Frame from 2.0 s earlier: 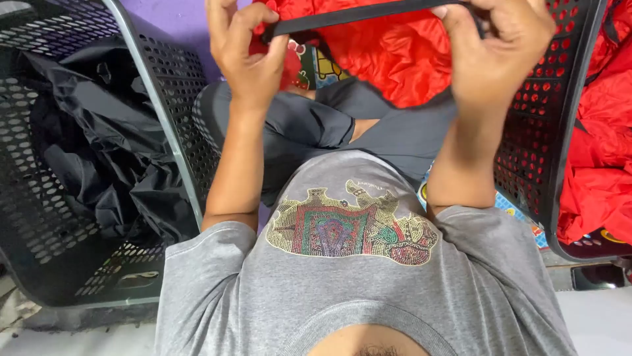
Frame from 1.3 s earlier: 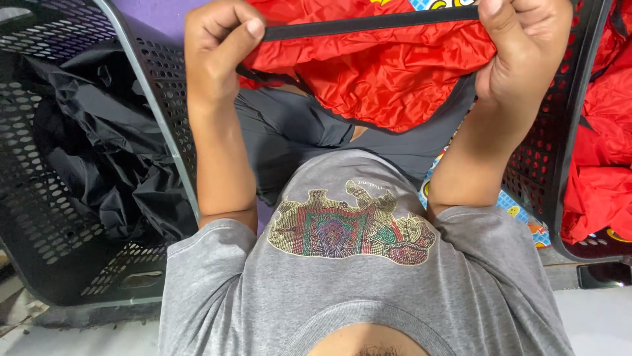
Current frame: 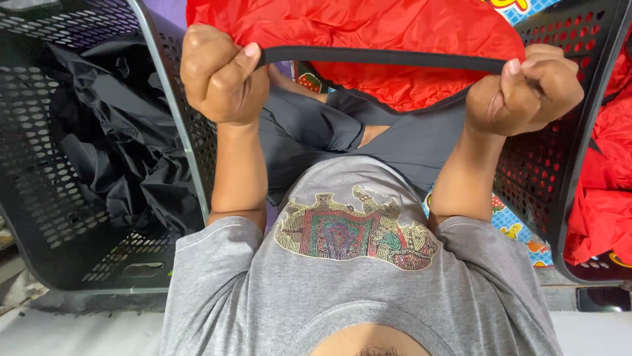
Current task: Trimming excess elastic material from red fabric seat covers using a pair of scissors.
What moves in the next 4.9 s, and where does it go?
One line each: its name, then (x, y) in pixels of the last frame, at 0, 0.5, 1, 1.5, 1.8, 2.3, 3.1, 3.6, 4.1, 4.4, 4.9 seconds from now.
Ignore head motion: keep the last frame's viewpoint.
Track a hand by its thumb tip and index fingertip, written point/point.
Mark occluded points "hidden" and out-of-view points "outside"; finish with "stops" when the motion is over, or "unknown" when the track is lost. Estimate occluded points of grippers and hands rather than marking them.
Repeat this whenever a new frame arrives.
red fabric seat cover with black elastic: (370, 42) (346, 40) (356, 45) (363, 29) (347, 32) (334, 37) (334, 40) (326, 39) (321, 38) (326, 37) (344, 36)
left hand: (256, 30)/(252, 56) (318, 40)/(298, 39) (338, 59)/(328, 52) (315, 47)/(324, 54) (318, 46)/(324, 57) (296, 46)/(304, 46) (252, 46)/(300, 32) (251, 45)/(305, 15) (253, 43)/(310, 12) (242, 39)/(292, 10) (243, 60)/(260, 75)
right hand: (519, 53)/(505, 78) (378, 73)/(412, 15) (392, 53)/(381, 37) (397, 59)/(398, 39) (400, 59)/(412, 50) (408, 64)/(417, 59) (413, 57)/(408, 42) (389, 56)/(397, 20) (368, 50)/(371, 41) (346, 99)/(364, 106) (396, 54)/(399, 45)

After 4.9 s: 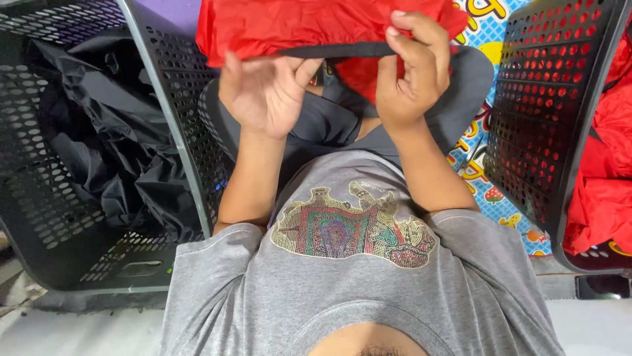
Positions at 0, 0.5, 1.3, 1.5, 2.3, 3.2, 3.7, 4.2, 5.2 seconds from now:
red fabric seat cover with black elastic: (331, 28) (360, 26) (358, 33) (358, 35) (357, 40) (359, 26) (335, 53) (335, 68) (346, 34)
left hand: (226, 56)/(244, 71) (340, 85)/(308, 91) (297, 50)/(292, 76) (284, 46)/(275, 82) (276, 57)/(266, 85) (270, 55)/(255, 38) (306, 61)/(307, 61) (280, 49)/(285, 48) (258, 74)/(237, 65)
right hand: (387, 44)/(388, 36) (383, 49)/(404, 39) (401, 59)/(425, 67) (412, 59)/(435, 66) (419, 63)/(436, 70) (458, 9)/(467, 3) (338, 66)/(347, 34) (370, 47)/(383, 38) (464, 52)/(468, 49)

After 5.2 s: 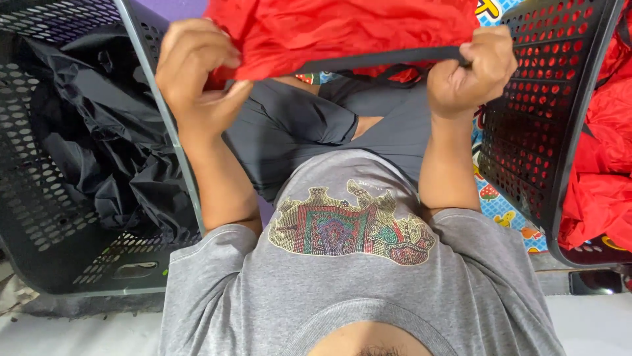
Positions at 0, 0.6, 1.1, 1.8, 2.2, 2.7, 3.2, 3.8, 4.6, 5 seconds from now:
red fabric seat cover with black elastic: (346, 32) (341, 35) (338, 36) (330, 30) (345, 24) (343, 33) (339, 22) (324, 23) (331, 27) (322, 26)
left hand: (257, 71)/(236, 61) (298, 65)/(298, 69) (305, 46)/(302, 56) (253, 87)/(269, 118) (257, 52)/(227, 1) (267, 33)/(282, 53) (255, 27)/(262, 1) (200, 30)/outside (190, 32)/outside (233, 29)/outside
right hand: (463, 51)/(466, 48) (433, 19)/(401, 36) (364, 56)/(389, 38) (374, 55)/outside (408, 40)/outside (391, 41)/(424, 2) (396, 52)/outside (437, 33)/(451, 9) (483, 7)/outside (396, 30)/outside

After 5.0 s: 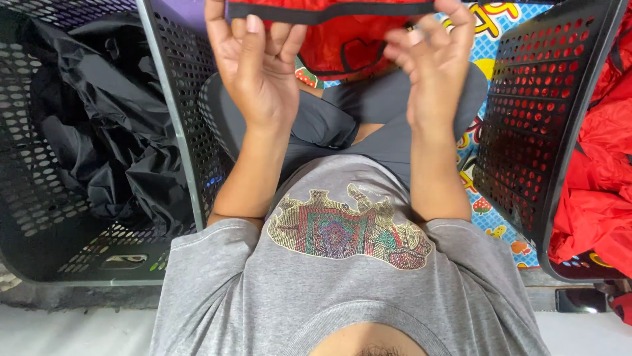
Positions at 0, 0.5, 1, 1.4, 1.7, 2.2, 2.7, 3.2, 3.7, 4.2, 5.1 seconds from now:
red fabric seat cover with black elastic: (341, 30) (374, 21) (385, 16) (376, 16) (360, 20) (349, 18) (351, 12) (335, 19) (359, 19) (354, 20) (326, 22)
left hand: (255, 25)/outside (334, 70)/(326, 21) (326, 48)/(360, 58) (314, 24)/(326, 21) (290, 22)/(303, 15) (252, 22)/(280, 1) (248, 29)/(281, 5) (304, 35)/(334, 29) (277, 36)/(305, 31) (265, 34)/(295, 32) (284, 44)/(310, 44)
right hand: (410, 39)/(444, 5) (401, 44)/(391, 62) (430, 38)/(429, 11) (431, 33)/(437, 18) (436, 32)/(416, 20) (448, 26)/(427, 14) (463, 24)/(445, 15) (381, 64)/(363, 73) (469, 29)/(444, 13) (496, 31)/(472, 21) (352, 50)/(354, 44)

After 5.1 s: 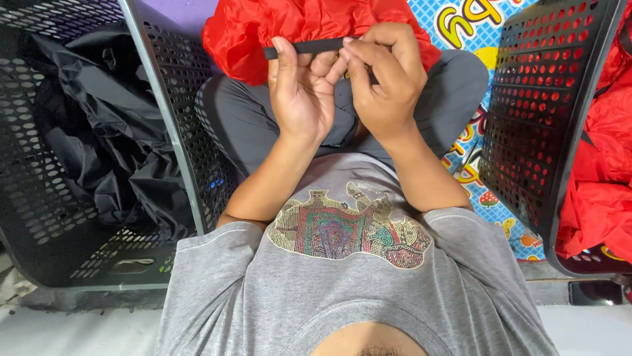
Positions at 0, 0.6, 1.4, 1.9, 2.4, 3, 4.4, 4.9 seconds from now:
red fabric seat cover with black elastic: (316, 22) (307, 21) (304, 22) (316, 27) (334, 34) (327, 21) (357, 33) (355, 34)
left hand: (275, 46)/(301, 45) (288, 46)/(299, 54) (316, 51)/(308, 40) (286, 38)/(300, 30) (286, 36)/(284, 19) (312, 46)/(298, 29) (353, 57)/(340, 26) (356, 58)/(345, 27)
right hand: (344, 49)/(346, 43) (346, 49)/(352, 44) (346, 50)/(351, 43) (432, 62)/(433, 54) (445, 169)/(452, 148) (443, 180)/(452, 178) (413, 138)/(440, 126) (422, 135)/(444, 123)

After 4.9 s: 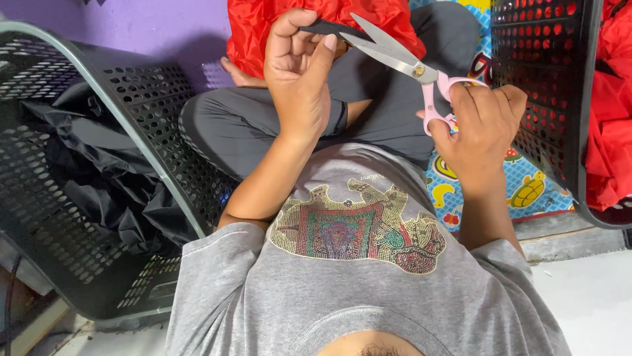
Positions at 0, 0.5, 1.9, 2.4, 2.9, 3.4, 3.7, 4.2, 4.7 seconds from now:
red fabric seat cover with black elastic: (326, 18) (325, 15) (320, 15) (306, 18) (297, 19) (304, 15) (305, 11) (293, 19) (321, 23)
pink-handled scissors: (421, 72) (416, 65) (422, 57) (415, 56) (376, 62) (370, 65) (400, 43) (384, 3) hidden
left hand: (333, 44)/(312, 14) (333, 44)/(309, 10) (302, 36)/(289, 7) (295, 37)/(277, 10) (308, 42)/(274, 6) (309, 50)/(274, 13) (308, 46)/(275, 7) (295, 49)/(291, 36) (293, 36)/(299, 17)
right hand: (426, 106)/(448, 88) (437, 98)/(445, 79) (400, 97)/(433, 77) (405, 98)/(421, 81) (378, 108)/(397, 84) (382, 102)/(393, 86) (350, 93)/(394, 59) (355, 27)/(362, 8) unknown

